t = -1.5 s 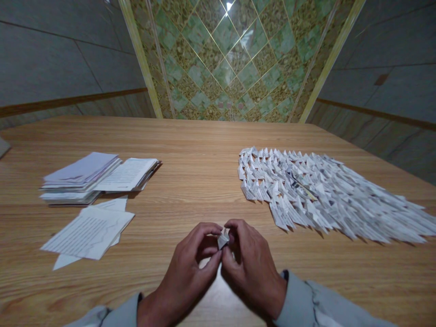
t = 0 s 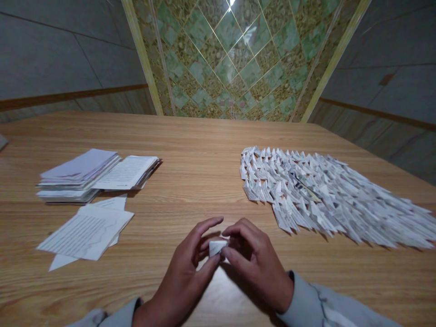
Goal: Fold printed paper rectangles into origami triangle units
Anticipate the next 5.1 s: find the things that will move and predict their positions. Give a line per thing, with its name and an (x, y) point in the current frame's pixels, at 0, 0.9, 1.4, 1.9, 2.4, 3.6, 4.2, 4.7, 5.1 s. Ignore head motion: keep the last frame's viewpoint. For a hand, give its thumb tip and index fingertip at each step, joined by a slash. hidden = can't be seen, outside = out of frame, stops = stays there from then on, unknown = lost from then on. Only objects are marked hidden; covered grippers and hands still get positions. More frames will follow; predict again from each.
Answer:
folded printed paper boat: (217, 248) (220, 252) (221, 261) (224, 260) (225, 260) (222, 249) (223, 251) (223, 257) (219, 252)
left hand: (222, 252)/(219, 222) (225, 253)/(221, 261) (223, 247)/(219, 261) (224, 253)/(223, 266) (225, 255)/(219, 268) (223, 249)/(221, 256) (222, 250)/(219, 257) (223, 252)/(221, 258) (222, 252)/(218, 266)
right hand: (225, 248)/(223, 240) (224, 247)/(227, 255) (222, 247)/(229, 258) (222, 248)/(226, 257) (226, 245)/(232, 253) (227, 241)/(231, 254) (226, 243)/(229, 253) (224, 247)/(228, 260) (222, 251)/(222, 255)

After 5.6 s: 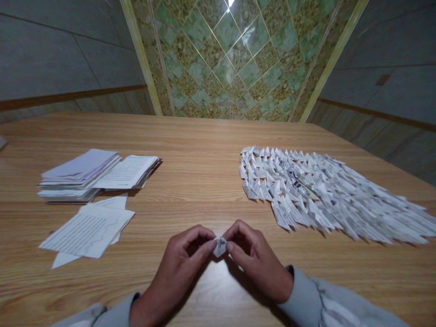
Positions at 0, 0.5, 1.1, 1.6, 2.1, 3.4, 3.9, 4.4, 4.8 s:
folded printed paper boat: (219, 246) (221, 253) (222, 241) (223, 247) (220, 257) (222, 249) (222, 241) stops
left hand: (219, 241)/(219, 251) (223, 246)/(222, 256) (222, 247)/(215, 255) (222, 245)/(225, 249) (221, 247)/(218, 261) (213, 239)/(213, 252) (201, 228)/(202, 238) (203, 229)/(204, 236) (200, 232)/(202, 240)
right hand: (223, 243)/(225, 248) (222, 245)/(224, 249) (223, 244)/(226, 244) (221, 253)/(223, 240) (219, 255)/(224, 253) (231, 237)/(231, 247) (243, 242)/(240, 243) (219, 254)/(227, 256) (232, 241)/(235, 244)

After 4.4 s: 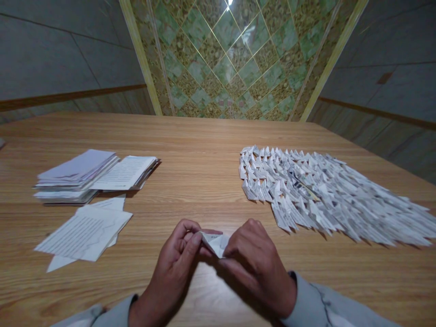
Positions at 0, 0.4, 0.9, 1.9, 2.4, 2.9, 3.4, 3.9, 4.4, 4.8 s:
folded printed paper boat: (217, 243) (218, 242) (216, 245) (216, 245) (219, 237) (215, 237) (220, 239) (216, 239) (270, 221) (272, 218)
left hand: (201, 231)/(202, 238) (198, 234)/(200, 242) (217, 247)/(210, 236) (210, 242)/(206, 229) (212, 233)/(203, 233) (218, 243)/(212, 242) (218, 239)/(215, 244) (211, 229)/(208, 239) (216, 239)/(217, 239) (215, 242)/(217, 243)
right hand: (217, 258)/(225, 259) (230, 244)/(233, 247) (223, 250)/(229, 253) (223, 247)/(219, 250) (227, 243)/(224, 248) (219, 250)/(220, 256) (219, 249)/(227, 264) (227, 244)/(218, 256) (276, 225)/(270, 222) (277, 226)/(271, 230)

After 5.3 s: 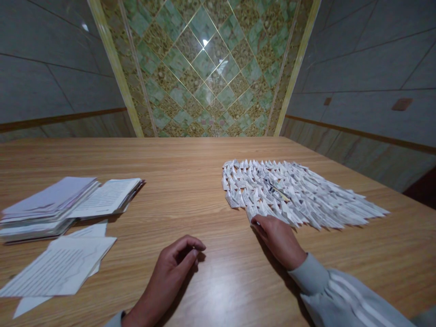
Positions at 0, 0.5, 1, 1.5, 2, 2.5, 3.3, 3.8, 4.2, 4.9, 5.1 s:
printed paper rectangle: (107, 197) (107, 197) (107, 197) (107, 197) (107, 197) (115, 193) (111, 192) (104, 195) (159, 217) (210, 244) (212, 242)
left hand: (200, 250)/(203, 252) (200, 251)/(203, 253) (201, 251)/(203, 253) (200, 246)/(203, 246) (143, 207)/(146, 197) (106, 216)/(112, 205) (107, 207)/(96, 209) (101, 196)/(99, 196) (166, 239)/(166, 239) (201, 270)/(202, 233) (193, 276)/(212, 246)
right hand: (255, 225)/(253, 229) (254, 225)/(250, 222) (257, 223)/(255, 221) (223, 243)/(216, 245) (215, 255)/(206, 261) (215, 258)/(205, 263) (218, 257)/(205, 259) (218, 256)/(206, 259) (218, 257)/(208, 228) (226, 246)/(235, 256) (228, 245)/(233, 251)

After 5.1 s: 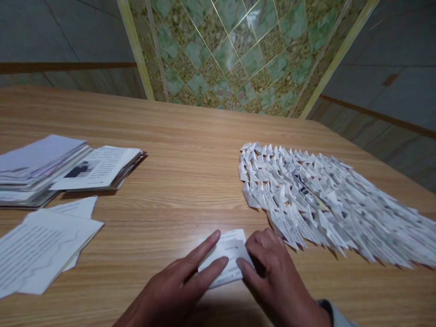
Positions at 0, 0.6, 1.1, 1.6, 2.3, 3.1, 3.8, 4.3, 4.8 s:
printed paper rectangle: (223, 256) (220, 252) (220, 250) (222, 250) (223, 251) (226, 257) (227, 272) (224, 271) (222, 260)
left hand: (193, 289)/(222, 261) (205, 300)/(225, 269) (209, 300)/(220, 270) (209, 295)/(234, 283) (208, 290)/(229, 281) (206, 323)/(236, 279) (201, 320)/(231, 280) (209, 282)/(213, 278) (220, 283)/(216, 274)
right hand: (242, 257)/(249, 269) (239, 246)/(244, 260) (237, 244)/(246, 259) (241, 246)/(249, 262) (240, 245)/(246, 255) (243, 237)/(250, 245) outside/(238, 281) (230, 274)/(234, 276) (233, 258)/(235, 273)

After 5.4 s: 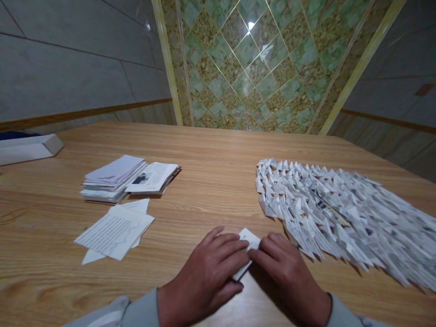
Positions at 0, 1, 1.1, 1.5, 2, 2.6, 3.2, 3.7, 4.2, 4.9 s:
printed paper rectangle: (246, 249) (240, 257) (241, 257) (241, 253) stops
left hand: (239, 280)/(253, 260) (232, 259)/(227, 262) (234, 263)/(229, 263) (234, 261)/(233, 268) (231, 255)/(232, 235) (230, 258)/(242, 252) (227, 305)/(248, 263) (224, 309)/(249, 266) (223, 300)/(248, 263) (214, 310)/(243, 263)
right hand: (253, 256)/(250, 263) (252, 264)/(262, 271) (252, 265)/(258, 271) (252, 264)/(254, 269) (253, 256)/(247, 235) (252, 253)/(246, 236) (250, 250)/(248, 239) (255, 255)/(248, 234) (258, 253)/(249, 232) (257, 259)/(250, 245)

